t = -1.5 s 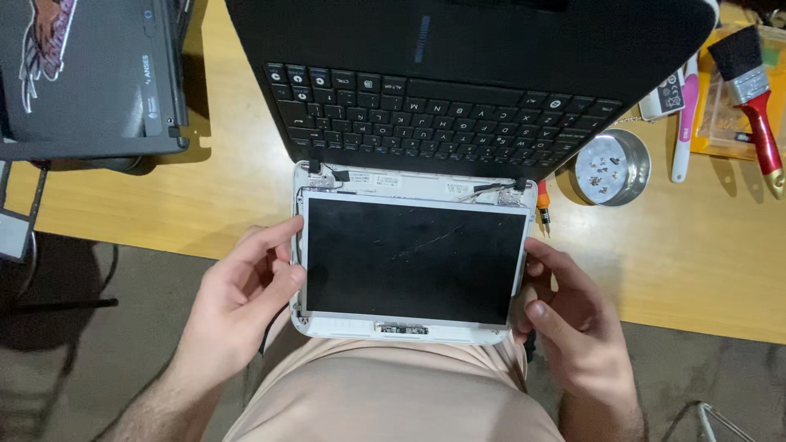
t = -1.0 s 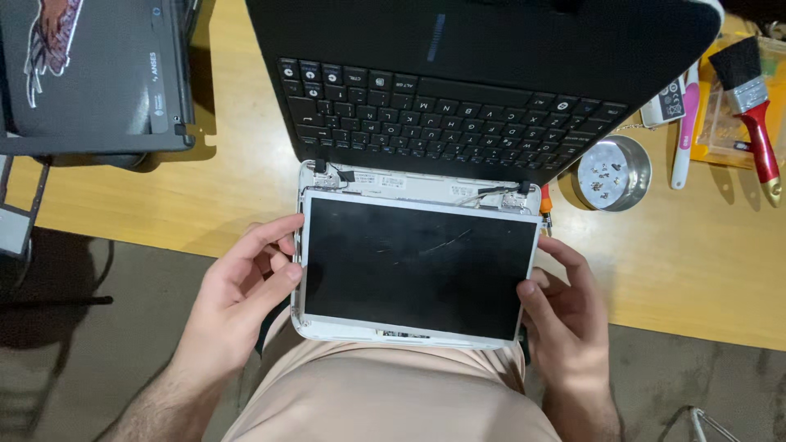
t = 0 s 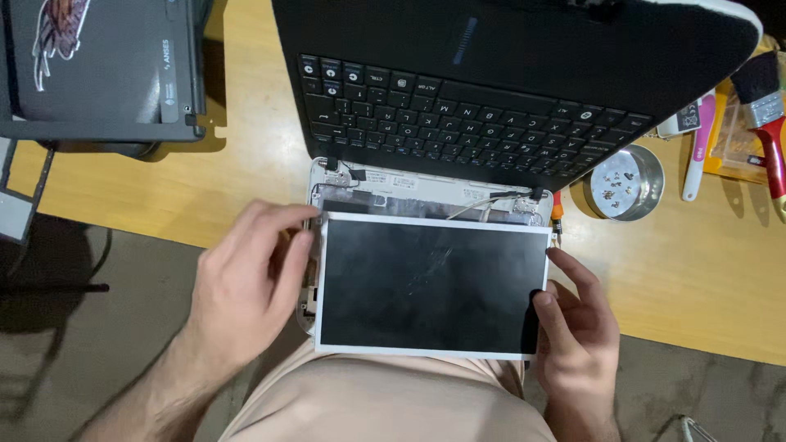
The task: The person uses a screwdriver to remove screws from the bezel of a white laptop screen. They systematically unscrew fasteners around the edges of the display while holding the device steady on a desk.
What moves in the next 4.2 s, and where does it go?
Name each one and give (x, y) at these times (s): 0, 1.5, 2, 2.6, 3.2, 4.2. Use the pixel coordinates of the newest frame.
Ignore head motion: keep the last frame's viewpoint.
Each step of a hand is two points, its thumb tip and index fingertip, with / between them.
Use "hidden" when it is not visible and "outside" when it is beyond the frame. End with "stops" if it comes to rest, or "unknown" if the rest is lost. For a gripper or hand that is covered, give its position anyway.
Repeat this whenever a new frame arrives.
LCD screen panel: (432, 287) (435, 283) (432, 269) (425, 263) (419, 260) (416, 261)
left hand: (300, 234)/(310, 212) (480, 277)/(464, 208) (442, 352)/(466, 209) (434, 335)/(456, 217) (427, 326)/(453, 217) (426, 328)/(452, 220)
right hand: (544, 292)/(554, 252) (543, 294)/(549, 252) (537, 284)/(548, 247) (508, 299)/(544, 245) (508, 299)/(536, 242) (507, 307)/(534, 242)

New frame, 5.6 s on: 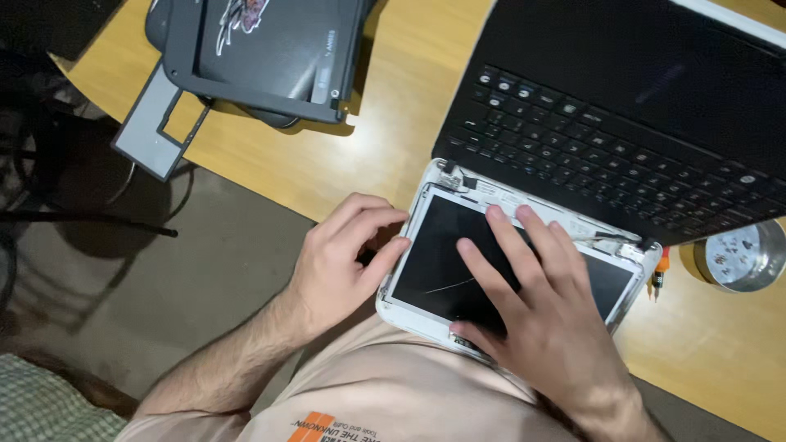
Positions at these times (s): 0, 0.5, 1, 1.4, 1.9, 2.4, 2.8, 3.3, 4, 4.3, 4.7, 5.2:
red and orange screwdriver: (662, 263) (662, 263) (662, 263) (662, 263) (662, 263) (662, 263) (662, 263) (662, 263) (662, 263) (662, 263) (681, 282) (712, 298)
left hand: (403, 235)/(404, 219) (396, 246)/(414, 203) (391, 255)/(417, 195) (404, 247)/(439, 210) (431, 318)/(460, 224) (432, 316)/(462, 223) (431, 316)/(476, 226) (506, 353)/(563, 249) (515, 351)/(575, 260) stops
right hand: (446, 324)/(462, 246) (445, 314)/(454, 241) (430, 318)/(453, 240) (444, 313)/(455, 236) (522, 307)/(580, 269) (535, 307)/(598, 258) (598, 299)/(638, 276) (555, 337)/(584, 299) (609, 348)/(620, 324) (663, 282)/(698, 265) (703, 307)/(695, 287) (712, 274)/(735, 266)

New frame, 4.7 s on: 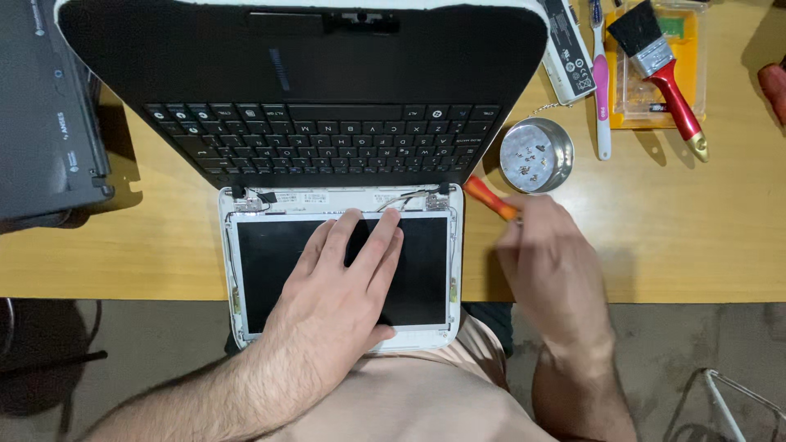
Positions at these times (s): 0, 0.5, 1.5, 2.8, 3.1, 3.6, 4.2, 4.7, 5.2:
red and orange screwdriver: (500, 206) (524, 211) (592, 279) (508, 180) (527, 192) (532, 239) (526, 300) (533, 288) (539, 317)
round metal tin of screws: (537, 156) (536, 155) (581, 179) stops
left hand: (392, 334)/(395, 231) (392, 337)/(395, 232) (394, 334)/(396, 235) (399, 337)/(398, 234) (397, 338)/(398, 236) (416, 331)/(417, 239) (418, 330)/(432, 244) (430, 356)/(436, 243) (447, 366)/(435, 242)
right hand: (517, 222)/(511, 206) (513, 190)/(523, 177) (566, 249)/(544, 243) (512, 183)/(509, 152) (515, 186)/(519, 167) (529, 235)/(515, 231) (506, 296)/(549, 278) (513, 285)/(551, 267) (518, 318)/(557, 295)

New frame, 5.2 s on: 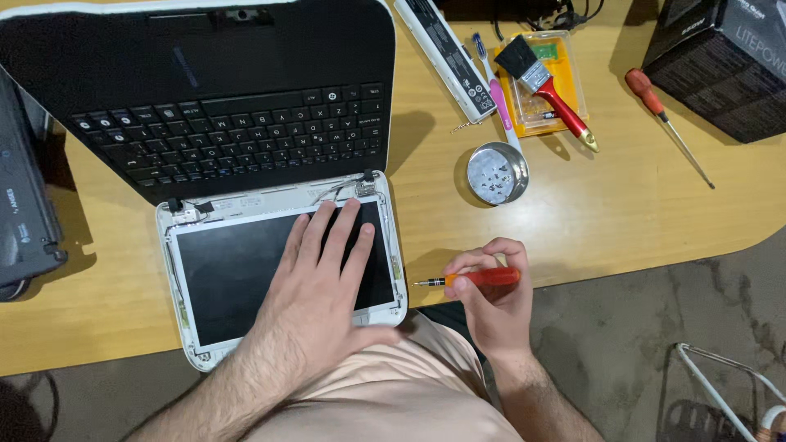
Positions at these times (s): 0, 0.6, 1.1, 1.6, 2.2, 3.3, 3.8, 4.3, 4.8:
red and orange screwdriver: (474, 279) (472, 280) (472, 280) (458, 268) (452, 278) stops
left hand: (402, 344)/(368, 224) (394, 310)/(367, 226) (395, 312)/(366, 229) (394, 310)/(366, 226) (393, 310)/(366, 227) (379, 311)/(385, 303) (400, 330)/(392, 302) (403, 330)/(395, 298) (407, 331)/(395, 294)
right hand: (454, 281)/(484, 255) (455, 283)/(481, 256) (446, 288)/(480, 253) (436, 276)/(461, 257) (428, 287)/(457, 271) stops

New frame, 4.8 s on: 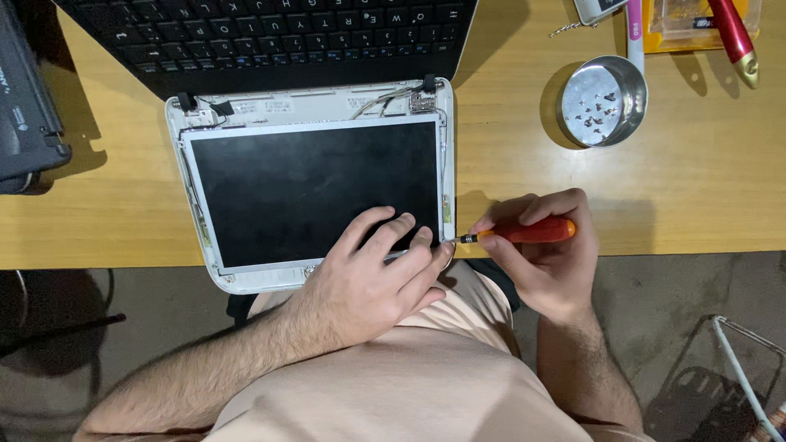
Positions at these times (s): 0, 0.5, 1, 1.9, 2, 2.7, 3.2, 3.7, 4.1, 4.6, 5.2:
red and orange screwdriver: (518, 232) (521, 236) (513, 258) (450, 253) (451, 255) (474, 265) (479, 258) (473, 259) (459, 251) hidden hidden
left hand: (453, 288)/(446, 244) (449, 284)/(443, 247) (446, 281)/(438, 252) (445, 280)/(435, 252) (444, 281)/(445, 245) (443, 286)/(446, 247) (418, 260)/(449, 246) (417, 267)/(449, 244) (422, 265)/(445, 249) stops
right hand: (484, 238)/(528, 221) (487, 239)/(528, 227) (476, 257)/(522, 250) (466, 282)/(466, 270) (472, 283)/(462, 258) (487, 292)/(507, 281) (487, 250)/(509, 257) (481, 263)/(504, 274) (508, 273)/(488, 283) (440, 295)/(459, 265) (498, 268)/(466, 258)

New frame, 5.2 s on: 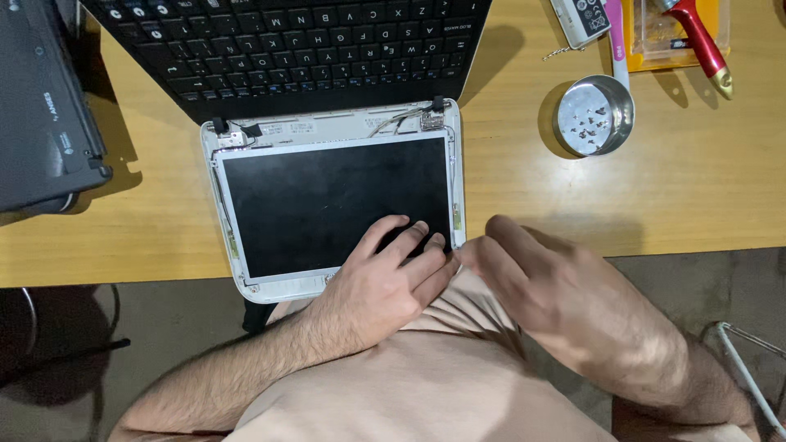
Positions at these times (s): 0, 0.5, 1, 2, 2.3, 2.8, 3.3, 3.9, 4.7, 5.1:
red and orange screwdriver: hidden (481, 258) (480, 260) (479, 256) (480, 255) (478, 260) (476, 261) (478, 265) (521, 174) (509, 133)
right hand: (506, 269)/(477, 261) (484, 262)/(510, 261) (480, 269)/(512, 256) (482, 261)/(509, 261) (487, 253)/(511, 258) (478, 259)/(518, 273) (474, 265)/(506, 264) (483, 262)/(506, 280) (515, 169)/(512, 141) (508, 151)/(514, 94)

